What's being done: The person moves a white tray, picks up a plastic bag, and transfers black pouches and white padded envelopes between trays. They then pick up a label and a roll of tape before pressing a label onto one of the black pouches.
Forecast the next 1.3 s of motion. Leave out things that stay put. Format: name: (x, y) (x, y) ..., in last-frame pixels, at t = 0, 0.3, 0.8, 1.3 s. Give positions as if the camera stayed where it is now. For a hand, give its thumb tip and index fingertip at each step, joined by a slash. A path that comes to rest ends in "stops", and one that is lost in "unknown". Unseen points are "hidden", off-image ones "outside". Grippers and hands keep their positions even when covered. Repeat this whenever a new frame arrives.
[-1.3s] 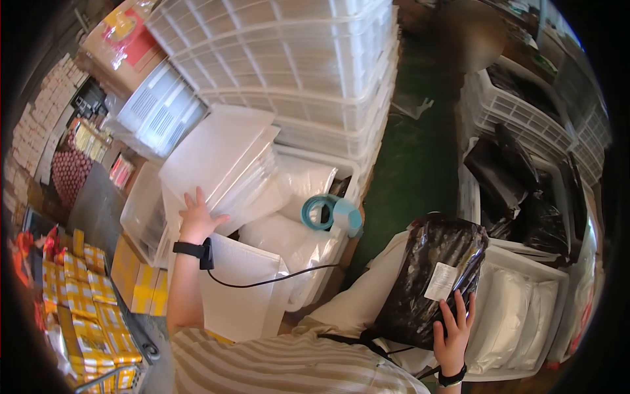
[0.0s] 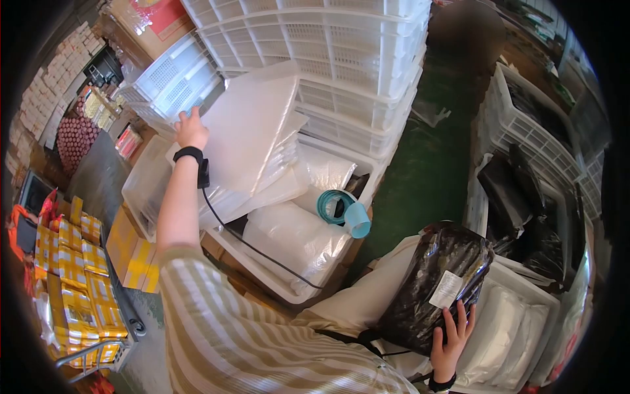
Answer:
white padded envelope: (248, 128) (247, 135) (209, 144) (229, 134)
stack of white padded envelopes: (258, 177) (258, 177) (249, 160) (251, 166)
left hand: (207, 119)/(197, 112) (269, 187)/(260, 146) (232, 197)/(218, 160) (239, 190)/(226, 154)

